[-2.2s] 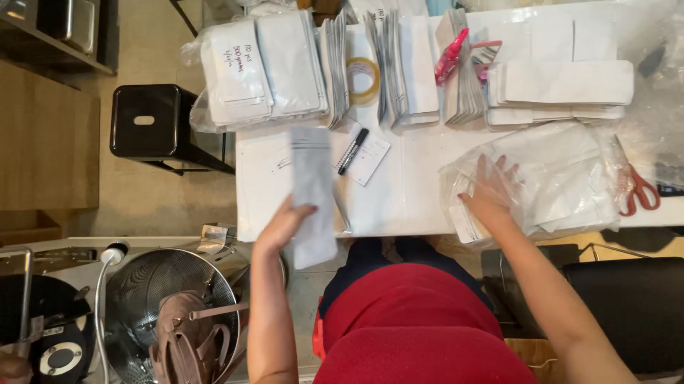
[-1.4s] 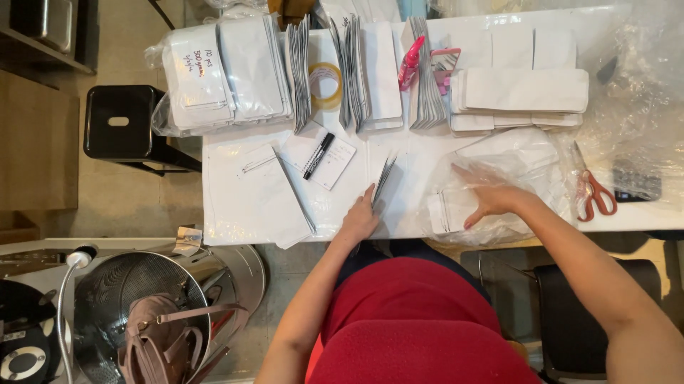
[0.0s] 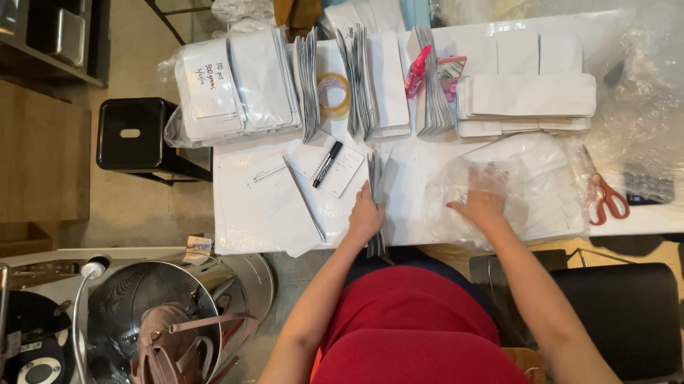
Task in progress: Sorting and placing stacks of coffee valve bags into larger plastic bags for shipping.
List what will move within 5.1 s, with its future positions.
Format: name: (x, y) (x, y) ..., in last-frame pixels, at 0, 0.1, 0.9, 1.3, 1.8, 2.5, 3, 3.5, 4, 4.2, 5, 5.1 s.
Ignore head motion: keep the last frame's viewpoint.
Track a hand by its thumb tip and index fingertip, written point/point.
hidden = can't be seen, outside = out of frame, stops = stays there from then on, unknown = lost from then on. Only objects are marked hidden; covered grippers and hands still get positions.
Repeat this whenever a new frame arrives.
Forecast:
thick stack of white coffee valve bags: (376, 203) (377, 204) (375, 203) (383, 197) (360, 215) (371, 196) (371, 197) (373, 200) (377, 202) (377, 198) stops
left hand: (377, 207)/(366, 183) (378, 208)/(367, 184) (376, 202)/(370, 180) (390, 196)/(379, 181) (350, 219)/(351, 201) (366, 212)/(352, 172) (368, 208)/(375, 195) (375, 202)/(366, 198) (384, 215)/(368, 178) (388, 215)/(344, 177) (396, 198)/(361, 168) (396, 198)/(361, 167)
right hand: (445, 204)/(473, 164) (454, 201)/(477, 162) (448, 230)/(445, 229) (365, 240)/(368, 240) (403, 219)/(404, 212) (476, 184)/(480, 165) (450, 221)/(434, 206) (376, 237)/(364, 225) (372, 185)/(384, 177) (387, 182)/(383, 184) (383, 188)/(387, 176) (385, 187)/(388, 177)

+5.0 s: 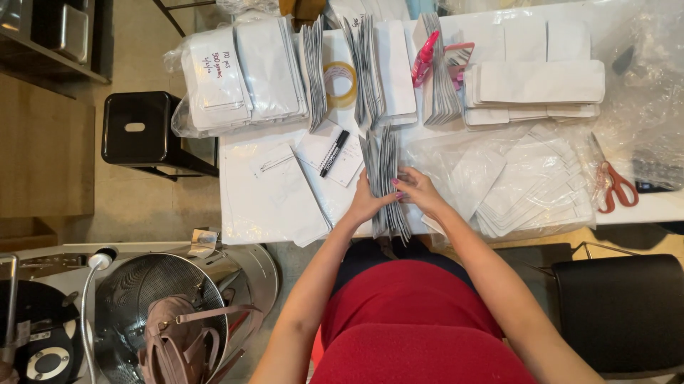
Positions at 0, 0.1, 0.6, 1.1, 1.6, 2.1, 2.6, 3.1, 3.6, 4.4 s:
right hand: (391, 180)/(395, 167) (393, 178)/(395, 168) (402, 166)/(399, 161) (406, 165)/(417, 153) (388, 165)/(387, 164) (405, 167)/(395, 161) (402, 165)/(399, 163) (392, 165)/(394, 159) (387, 163)/(387, 163) (381, 166)/(382, 164)

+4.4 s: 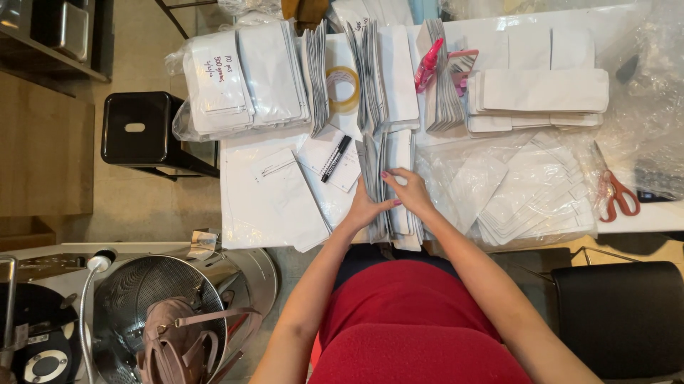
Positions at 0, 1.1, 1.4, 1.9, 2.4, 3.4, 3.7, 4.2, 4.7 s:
thin bunch of white coffee valve bags: hidden hidden hidden hidden hidden (361, 193) (336, 196) (338, 199) (376, 201)
left hand: (404, 196)/(371, 160) (398, 187)/(368, 160) (398, 191)/(370, 162) (392, 177)/(369, 162) (394, 186)/(371, 162) (363, 201)/(356, 171) (337, 205)/(329, 186) (341, 206)/(334, 191) (379, 210)/(373, 194)
right hand: (382, 173)/(383, 170) (396, 173)/(398, 165) (383, 171)/(384, 160) (395, 176)/(381, 166) (378, 173)/(381, 172) (392, 194)/(396, 181) (385, 194)/(397, 181) (382, 193)/(411, 170) (434, 214)/(445, 191)

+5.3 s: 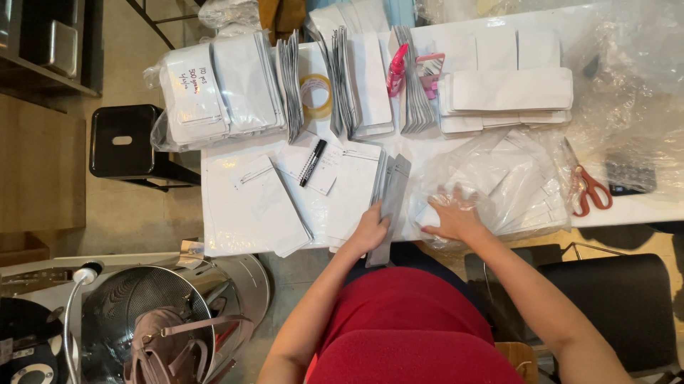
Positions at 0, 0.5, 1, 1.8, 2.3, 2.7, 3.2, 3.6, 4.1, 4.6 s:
thin bunch of white coffee valve bags: (390, 208) (408, 202) (419, 196) (421, 191) (420, 188) (445, 168) (415, 181) (401, 186) (361, 163) (341, 181)
clear plastic bag filled with loose coffee bags: (492, 187) (497, 186) (506, 189) (506, 187) stops
left hand: (387, 218)/(387, 201) (404, 222)/(402, 199) (418, 217)/(410, 195) (420, 215)/(412, 194) (420, 210)/(412, 190) (436, 192)/(437, 167) (410, 200)/(400, 176) (404, 209)/(393, 184) (369, 190)/(354, 167) (346, 204)/(332, 181)
right hand: (424, 229)/(429, 201) (456, 231)/(456, 198) (478, 250)/(455, 202) stops

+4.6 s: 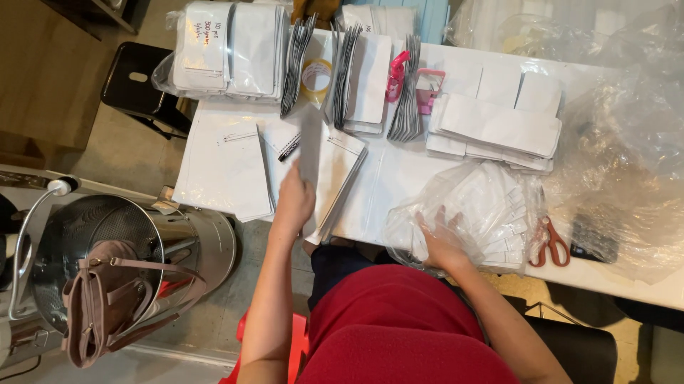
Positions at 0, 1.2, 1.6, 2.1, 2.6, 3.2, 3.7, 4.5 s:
thin bunch of white coffee valve bags: (309, 160) (405, 248) (407, 242) hidden hidden hidden hidden hidden
empty clear plastic bag: hidden hidden hidden hidden hidden hidden (618, 170) (648, 161)
left hand: (306, 183)/(302, 158) (404, 242)/(421, 225) (422, 231)/(421, 223) (387, 229)/(388, 223) (362, 226)/(362, 210) (385, 218)/(389, 206) (421, 196)/(429, 198) (428, 198)/(434, 200)
right hand: (425, 265)/(420, 216) (426, 195)/(447, 172) (395, 225)/(417, 184) (382, 241)/(383, 217) (358, 225)/(353, 217) (428, 190)/(423, 188) (585, 149)/(606, 139) outside

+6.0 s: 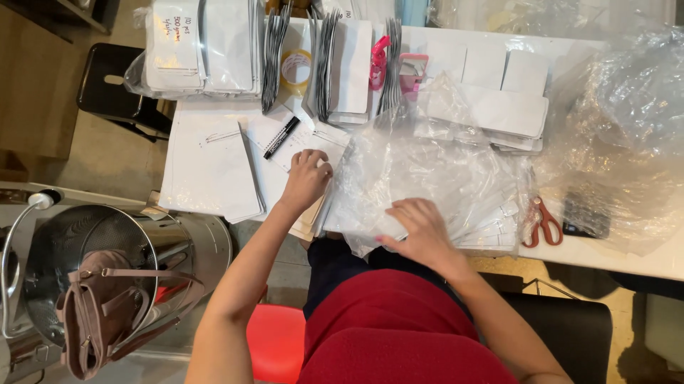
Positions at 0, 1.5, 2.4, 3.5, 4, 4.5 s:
empty clear plastic bag: (411, 171) (356, 171) (358, 164) (154, 122) (200, 112) (248, 134)
left hand: (328, 176)/(328, 174) (272, 180)/(258, 159) (301, 201)/(300, 162) (58, 159)/(59, 162) (162, 181)/(168, 180) (221, 192)/(226, 185)
right hand: (379, 235)/(387, 212) (366, 235)/(356, 238) (358, 228)/(352, 231) (295, 36)/(286, 27) (327, 123)/(328, 119) (343, 170)/(350, 154)

